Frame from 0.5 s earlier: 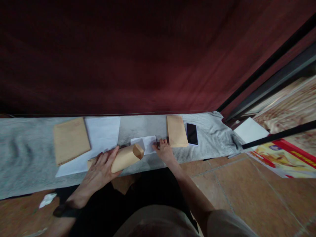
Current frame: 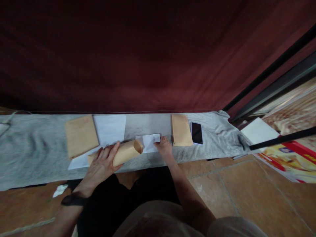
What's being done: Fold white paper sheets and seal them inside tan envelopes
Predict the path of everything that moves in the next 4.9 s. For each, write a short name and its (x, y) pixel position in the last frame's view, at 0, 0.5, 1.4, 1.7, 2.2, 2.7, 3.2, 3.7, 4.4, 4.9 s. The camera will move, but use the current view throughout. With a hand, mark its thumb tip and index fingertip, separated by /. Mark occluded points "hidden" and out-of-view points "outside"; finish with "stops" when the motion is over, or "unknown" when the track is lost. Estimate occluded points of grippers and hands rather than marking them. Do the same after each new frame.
tan envelope: (118, 153) (118, 154) (117, 154) (118, 154) (126, 151) (131, 151) (133, 151) (133, 152) (136, 147) (137, 136)
folded white paper: (149, 143) (158, 136) (150, 147) (151, 145) (149, 144) (152, 145) hidden hidden hidden hidden
left hand: (120, 161)/(119, 143) (121, 162)/(116, 143) (121, 162)/(116, 143) (123, 161)/(118, 143) (131, 161)/(125, 140) (135, 162)/(132, 141) (138, 161)/(135, 141) (138, 161)/(136, 141) (138, 160)/(134, 140) (143, 149)/(141, 149)
right hand: (156, 144)/(161, 141) (167, 139)/(167, 139) (160, 142)/(158, 142) (160, 143)/(159, 144) (158, 139)/(157, 144) (152, 142)/(150, 145) (151, 145)/(149, 149) (152, 145)/(152, 146) (153, 143)/(154, 145) (153, 145)/(154, 145)

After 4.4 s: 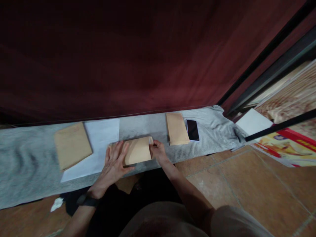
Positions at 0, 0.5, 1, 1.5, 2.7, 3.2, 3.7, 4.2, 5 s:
tan envelope: (130, 151) (131, 140) (139, 139) stops
left hand: (134, 164)/(128, 145) (138, 153)/(136, 153) (143, 152)/(141, 150) (138, 154)/(134, 152) (148, 140)/(149, 132) (150, 154)/(153, 145) (149, 168)/(150, 158) (142, 165)/(147, 157) (135, 167)/(142, 159)
right hand: (149, 145)/(150, 147) (149, 147)/(150, 147) (154, 150)/(155, 148) (149, 156)/(144, 150) (150, 156)/(145, 150) (154, 154)/(149, 153) (146, 154)/(140, 153) (137, 141)/(134, 134) (139, 157)/(133, 156)

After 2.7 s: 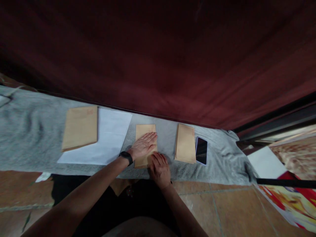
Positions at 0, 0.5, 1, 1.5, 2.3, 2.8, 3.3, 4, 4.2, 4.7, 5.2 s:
left hand: (155, 146)/(158, 138) (154, 162)/(159, 153) (149, 178)/(153, 168) (142, 171)/(149, 164) (134, 171)/(144, 164) (135, 173)/(144, 164) (133, 172)/(143, 164) (149, 151)/(153, 144) (152, 145)/(155, 137) (152, 146)/(155, 137) (157, 140)/(158, 131)
right hand: (153, 164)/(150, 156) (157, 163)/(153, 160) (150, 162)/(144, 158) (144, 143)/(142, 134) (142, 162)/(136, 158) (140, 138)/(138, 131) (143, 155)/(141, 146) (150, 170)/(146, 163) stops

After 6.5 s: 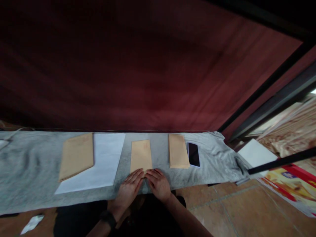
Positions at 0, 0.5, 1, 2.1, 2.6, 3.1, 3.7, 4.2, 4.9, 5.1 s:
left hand: (141, 182)/(144, 173) (140, 183)/(144, 176) (139, 186)/(143, 178) (138, 186)/(144, 177) (139, 186)/(143, 178) (136, 183)/(142, 176) (137, 179)/(140, 176) (135, 176)/(131, 165) (142, 173)/(141, 169) (141, 173)/(138, 175)
right hand: (148, 181)/(143, 176) (148, 183)/(142, 178) (145, 172)/(141, 168) (135, 153)/(134, 146) (148, 185)/(143, 177) (153, 177)/(152, 168) (140, 192)/(138, 181) (140, 187)/(141, 176) (147, 170)/(146, 174) (146, 172)/(145, 177)

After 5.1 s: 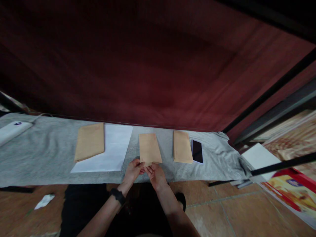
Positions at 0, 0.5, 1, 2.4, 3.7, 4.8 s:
left hand: (147, 162)/(144, 164) (142, 164)/(139, 164) (153, 142)/(153, 136) (152, 178)/(157, 166) (153, 181)/(158, 167) (147, 180)/(147, 166)
right hand: (152, 162)/(151, 166) (149, 177)/(147, 166) (149, 176)/(149, 162) (150, 152)/(150, 144) (142, 146)/(140, 141) (155, 178)/(156, 164)

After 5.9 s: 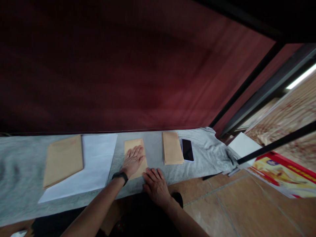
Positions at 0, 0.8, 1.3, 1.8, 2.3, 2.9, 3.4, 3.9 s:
left hand: (142, 157)/(142, 148) (139, 183)/(141, 169) (137, 189)/(139, 176) (138, 190)/(140, 175) (137, 190)/(139, 176) (137, 190)/(139, 176) (137, 192)/(137, 177) (146, 168)/(145, 158)
right hand: (143, 186)/(143, 175) (145, 185)/(144, 175) (138, 182)/(137, 173) (144, 167)/(144, 158) (140, 159)/(139, 150) (142, 168)/(142, 158) (147, 184)/(143, 176) (147, 184)/(142, 176)

